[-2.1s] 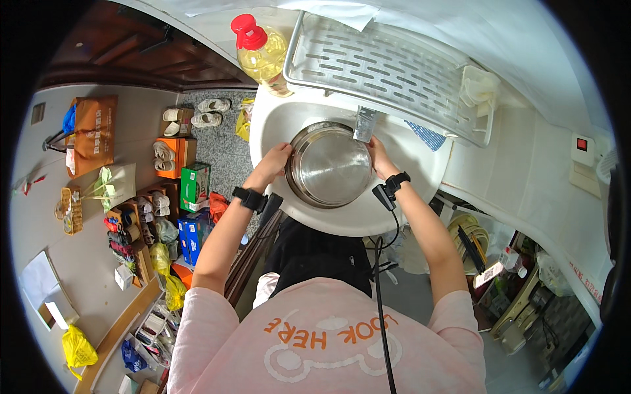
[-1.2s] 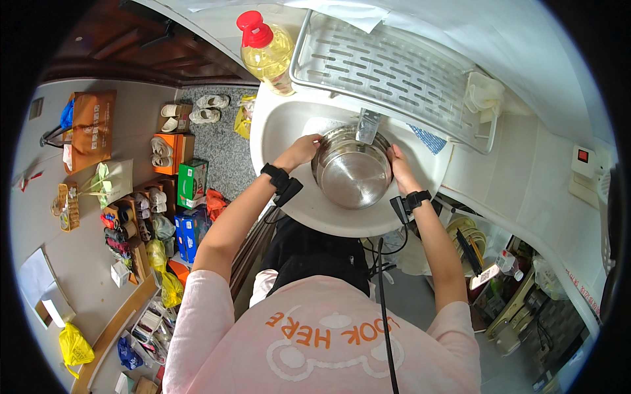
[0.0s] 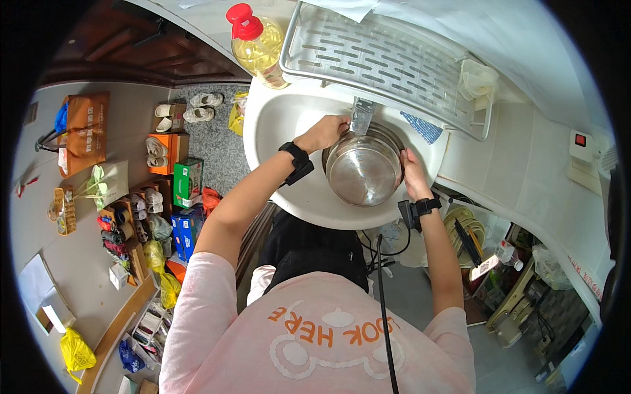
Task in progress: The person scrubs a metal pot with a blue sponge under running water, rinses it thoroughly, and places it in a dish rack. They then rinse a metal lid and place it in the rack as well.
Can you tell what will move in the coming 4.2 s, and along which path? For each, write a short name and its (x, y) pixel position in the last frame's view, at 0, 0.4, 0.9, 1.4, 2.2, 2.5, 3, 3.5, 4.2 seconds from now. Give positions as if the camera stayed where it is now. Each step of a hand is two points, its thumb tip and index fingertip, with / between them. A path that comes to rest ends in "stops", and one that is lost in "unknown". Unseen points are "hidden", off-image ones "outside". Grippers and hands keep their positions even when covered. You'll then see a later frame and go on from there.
stainless steel pot: (363, 165) (346, 163) (324, 157) (314, 148) (322, 151) (321, 148) (325, 149) (317, 140) (315, 135)
left hand: (346, 128)/(350, 125) (323, 129)/(334, 120) (287, 135)/(301, 120) (266, 142)/(268, 127) (285, 126)/(289, 125) (277, 130)/(287, 119) (288, 135)/(287, 130) (327, 157)/(315, 150) (322, 154)/(309, 152)
right hand: (403, 150)/(394, 150) (381, 139)/(378, 135) (356, 129)/(349, 125) (352, 136)/(345, 132) (357, 131)/(351, 124) (352, 123)/(348, 119) (353, 121)/(344, 125) (349, 118)/(341, 129) (347, 118)/(331, 122)

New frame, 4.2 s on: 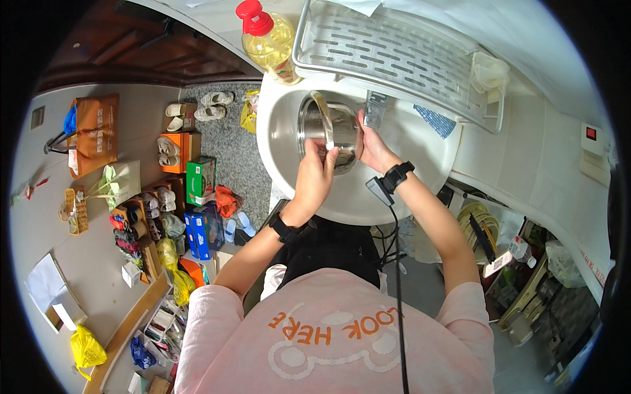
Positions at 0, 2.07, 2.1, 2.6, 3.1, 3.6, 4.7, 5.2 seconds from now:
stainless steel pot: (328, 130) (330, 156) (333, 154) (348, 153) (337, 159) (340, 155) (378, 157) (395, 151)
left hand: (336, 149)/(323, 147) (338, 190)/(338, 177) (339, 191)/(340, 179) (315, 139)/(299, 141) (310, 136)/(303, 127) (322, 127)/(311, 123) (347, 139)/(342, 138) (361, 130)/(360, 124)
right hand: (360, 113)/(344, 117) (373, 150)/(368, 159) (373, 151)/(370, 158) (386, 159)/(387, 160) (371, 140)/(374, 140) (365, 127)/(366, 119) (405, 152)/(414, 145) (418, 168)/(431, 157)

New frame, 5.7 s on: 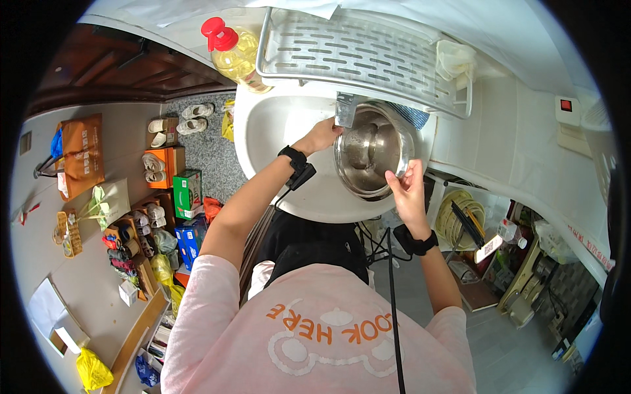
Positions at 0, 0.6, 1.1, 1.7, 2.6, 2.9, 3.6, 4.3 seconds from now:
stainless steel pot: (374, 150) (331, 152) (323, 155) (329, 149) (316, 161) (314, 156) (314, 152) (307, 142)
left hand: (343, 129)/(342, 124) (300, 137)/(291, 139) (289, 146)/(282, 148) (295, 144)/(289, 146) (291, 112)/(294, 129) (292, 110)/(295, 123) (282, 154)/(278, 164) (275, 153)/(270, 156)
right hand: (390, 171)/(403, 171) (368, 158)/(372, 157) (363, 160)/(368, 158) (367, 150)/(371, 148) (349, 171)/(347, 174) (343, 177)/(351, 179) (353, 146)/(355, 135) (331, 118)/(338, 111)

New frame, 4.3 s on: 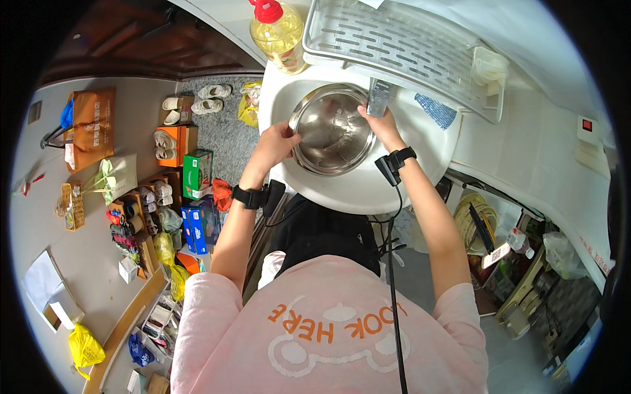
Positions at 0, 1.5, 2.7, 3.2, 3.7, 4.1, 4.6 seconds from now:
stainless steel pot: (332, 129) (319, 130) (339, 135) (332, 128) (343, 135) (330, 126) (319, 123)
left hand: (300, 137)/(293, 139) (312, 134)/(302, 134) (301, 140)/(301, 143) (300, 139)/(297, 137) (310, 146)/(310, 147) (304, 147)/(294, 151) (311, 166)/(306, 160)
right hand: (358, 108)/(364, 102) (364, 117)/(360, 117) (412, 138)/(404, 130) (412, 141)/(403, 130) (414, 145)/(402, 134) (366, 135)/(367, 136) (351, 119)/(350, 114)

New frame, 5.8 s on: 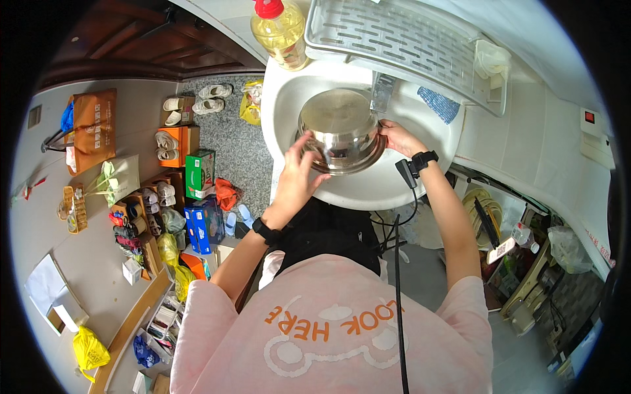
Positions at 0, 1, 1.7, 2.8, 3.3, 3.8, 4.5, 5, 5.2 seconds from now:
stainless steel pot: (340, 131) (353, 134) (373, 135) (349, 135) (342, 132) (344, 129) (356, 132) (375, 136) (380, 136)
left hand: (327, 178)/(318, 160) (336, 126)/(319, 124) (368, 123)/(342, 114) (312, 117)/(309, 112) (294, 129)/(297, 119) (297, 134)/(298, 128) (321, 122)/(313, 126) (347, 120)/(335, 123) (349, 118)/(340, 120)
right hand: (377, 129)/(370, 127) (390, 140)/(387, 126) (415, 132)/(398, 133) (385, 106)/(373, 113) (377, 105)/(365, 112) (379, 109)/(368, 114) (394, 120)/(385, 124) (411, 129)/(401, 133) (416, 132)/(406, 135)

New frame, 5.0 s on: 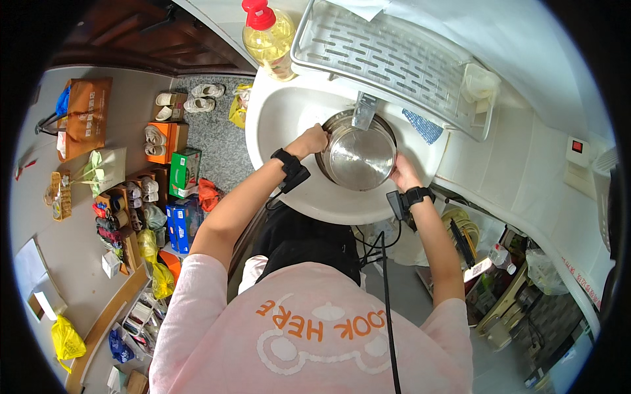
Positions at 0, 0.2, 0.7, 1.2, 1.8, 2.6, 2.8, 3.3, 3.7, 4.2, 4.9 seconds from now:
stainless steel pot: (357, 151) (362, 152) (346, 151) (356, 152) (362, 155) (353, 150) (340, 148) (331, 144) (337, 145) (350, 151) (334, 148)
left hand: (330, 133)/(319, 135) (333, 132)/(324, 133) (302, 143)/(300, 141) (321, 134)/(321, 138) (339, 123)/(339, 131) (343, 117)/(323, 120) (334, 129)/(302, 127) (317, 133)/(286, 134) (322, 134)/(298, 131) (340, 133)/(315, 130) (334, 133)/(289, 125)
right hand: (394, 146)/(384, 150) (399, 149)/(388, 152) (378, 144)/(373, 151) (390, 158)/(385, 154) (395, 173)/(392, 166) (389, 152)/(382, 149) (376, 140)/(366, 142) (366, 124)/(358, 128) (374, 128)/(365, 131) (387, 143)/(378, 147) (365, 142)/(357, 142)

